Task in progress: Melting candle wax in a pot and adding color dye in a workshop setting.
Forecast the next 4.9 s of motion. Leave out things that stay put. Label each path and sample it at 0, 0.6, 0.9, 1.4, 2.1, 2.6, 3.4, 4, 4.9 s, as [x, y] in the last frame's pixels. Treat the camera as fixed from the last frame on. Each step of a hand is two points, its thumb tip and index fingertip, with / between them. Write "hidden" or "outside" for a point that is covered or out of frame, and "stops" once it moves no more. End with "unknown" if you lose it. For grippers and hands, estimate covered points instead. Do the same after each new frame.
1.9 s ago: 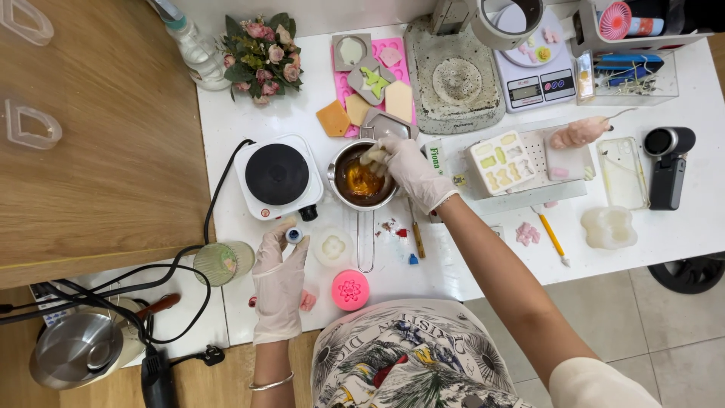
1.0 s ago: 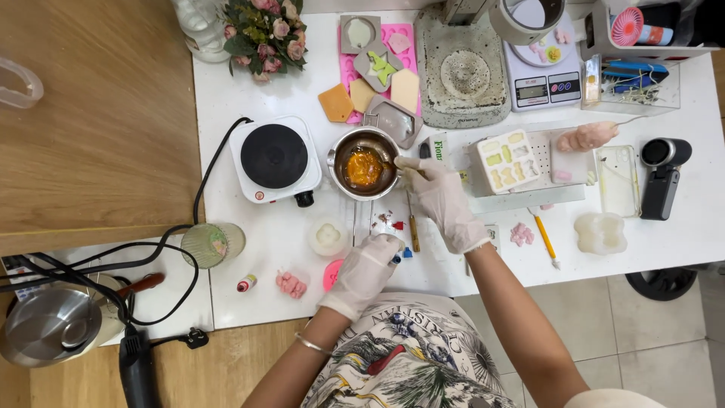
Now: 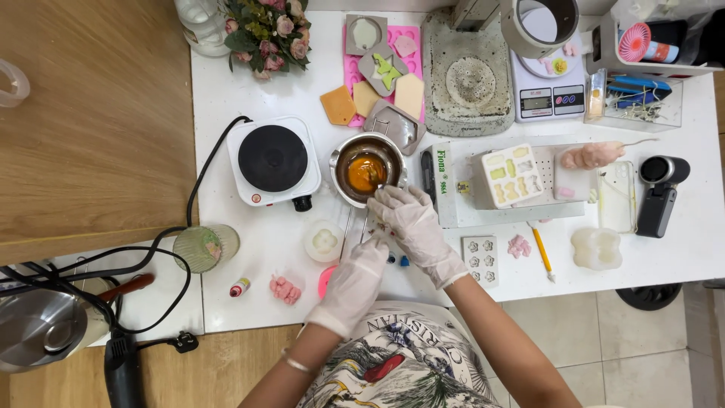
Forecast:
thin gold stirring spoon: [377, 185] [373, 188] [369, 187] [371, 182] [373, 176] [374, 176] [381, 184] [371, 181] [399, 185]
left hand: [376, 259]/[382, 253] [372, 239]/[357, 232] [374, 239]/[374, 245] [371, 231]/[367, 242] [373, 230]/[367, 241] [372, 229]/[367, 241] [372, 228]/[367, 240] [372, 229]/[367, 241] [359, 240]/[358, 271]
right hand: [387, 224]/[367, 201] [374, 215]/[363, 198] [372, 214]/[362, 200] [376, 214]/[366, 195] [377, 211]/[364, 195] [375, 206]/[365, 194] [376, 211]/[366, 197] [377, 215]/[366, 195] [424, 196]/[414, 185]

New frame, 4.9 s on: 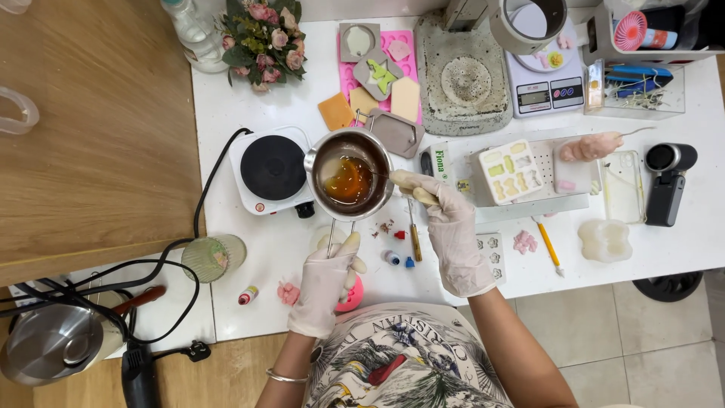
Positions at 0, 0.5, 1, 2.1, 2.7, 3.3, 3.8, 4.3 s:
small steel melting pot: [350, 175] [350, 172] [356, 173] [359, 175] [365, 175] [363, 174] [353, 176] [358, 179]
thin gold stirring spoon: [392, 180] [392, 177] [386, 176] [346, 202] [347, 199] [369, 192] [371, 192] [392, 174]
left hand: [355, 237]/[356, 268] [353, 242]/[356, 272] [360, 246]/[361, 277] [360, 250]/[365, 281] [355, 262]/[360, 278] [365, 251]/[368, 281] [358, 251]/[364, 280] [359, 252]/[361, 283]
right hand: [416, 191]/[407, 180] [423, 188]/[412, 178] [414, 206]/[407, 184] [363, 237]/[355, 203] [354, 246]/[351, 210] [375, 238]/[370, 202] [385, 227]/[376, 194] [407, 173]/[395, 166]

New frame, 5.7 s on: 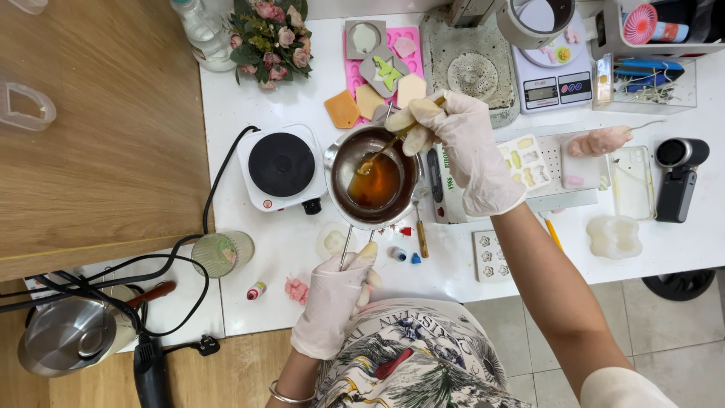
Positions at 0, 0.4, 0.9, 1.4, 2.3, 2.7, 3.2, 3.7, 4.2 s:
thin gold stirring spoon: [397, 138] [384, 159] [381, 143] [388, 152] [379, 137] [378, 130] [394, 159] [389, 161] [386, 149]
left hand: [371, 250]/[372, 283] [372, 250]/[374, 282] [371, 253]/[374, 284] [371, 252]/[372, 283] [371, 254]/[373, 285] [371, 253]/[373, 283] [366, 242]/[368, 273] stops
right hand: [415, 103]/[406, 122] [390, 127]/[387, 145] [382, 108]/[386, 123] [388, 116]/[385, 135] [374, 106]/[384, 118] [381, 100]/[382, 116] [413, 126]/[405, 141] [403, 133]/[397, 144] [396, 131]/[389, 143]

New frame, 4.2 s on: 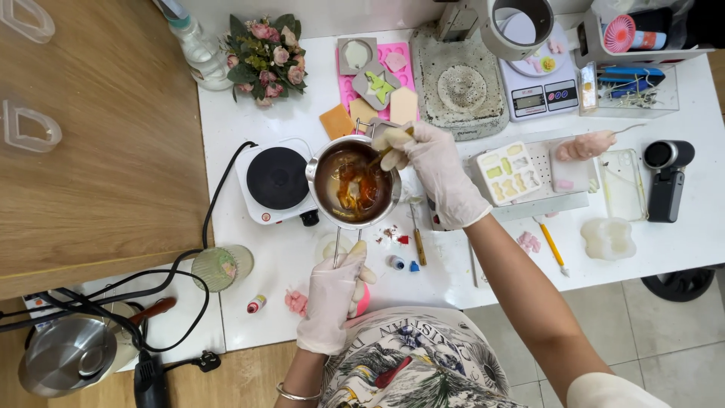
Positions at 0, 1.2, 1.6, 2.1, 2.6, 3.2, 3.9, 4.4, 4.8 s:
right hand: [387, 140]/[381, 152] [384, 139]/[380, 150] [381, 139]/[377, 149] [374, 138]/[371, 150] [375, 134]/[371, 148] [372, 136]/[368, 150] [364, 140]/[363, 151] stops

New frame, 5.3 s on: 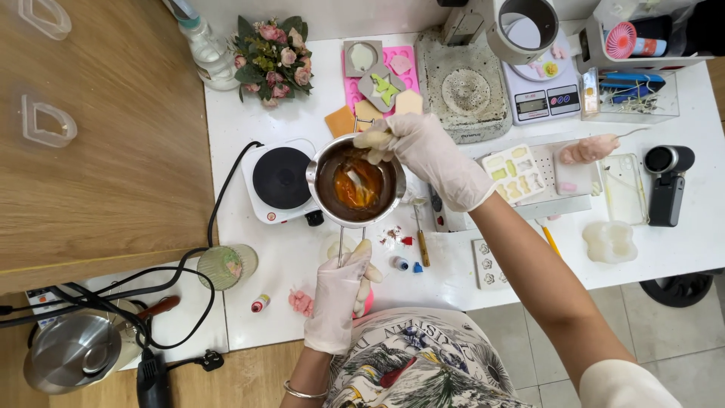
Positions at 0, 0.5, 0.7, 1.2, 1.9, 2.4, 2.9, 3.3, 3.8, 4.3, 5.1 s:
thin gold stirring spoon: [365, 155] [365, 168] [361, 164] [363, 171] [365, 175] [366, 183] [368, 182] [368, 176] [369, 179] [375, 167] [382, 177]
right hand: [361, 151]/[360, 158] [367, 147]/[363, 157] [364, 150]/[362, 157] [368, 148]/[363, 157] [364, 158]/[361, 164] [361, 163]/[361, 167] [363, 166]/[363, 162] [370, 160]/[367, 164] [368, 159]/[364, 163] [374, 156]/[371, 161] [390, 150]/[384, 158]

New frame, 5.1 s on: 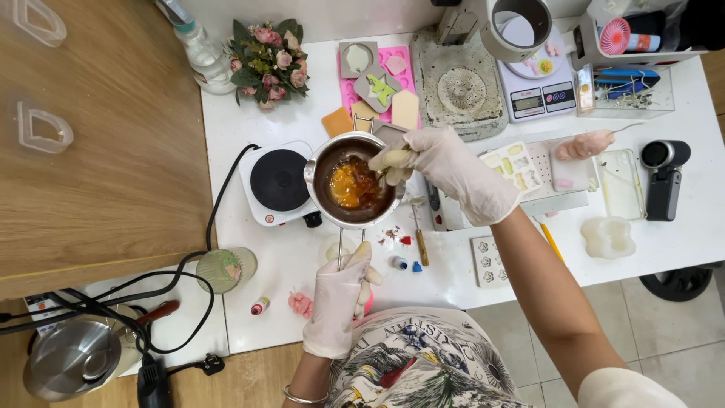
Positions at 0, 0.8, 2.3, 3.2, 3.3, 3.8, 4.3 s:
thin gold stirring spoon: [381, 175] [405, 185] [404, 181] [393, 185] [392, 186] [362, 214] [377, 207]
left hand: [364, 247]/[370, 278] [364, 249]/[370, 281] [370, 255]/[374, 284] [371, 257]/[375, 289] [370, 258]/[375, 290] [368, 259]/[374, 288] [363, 269]/[369, 298]
right hand: [388, 147]/[382, 156] [435, 164]/[418, 171] [427, 156]/[406, 167] [420, 159]/[398, 171] [418, 160]/[396, 172] [392, 198]/[374, 203] [417, 194]/[392, 196]

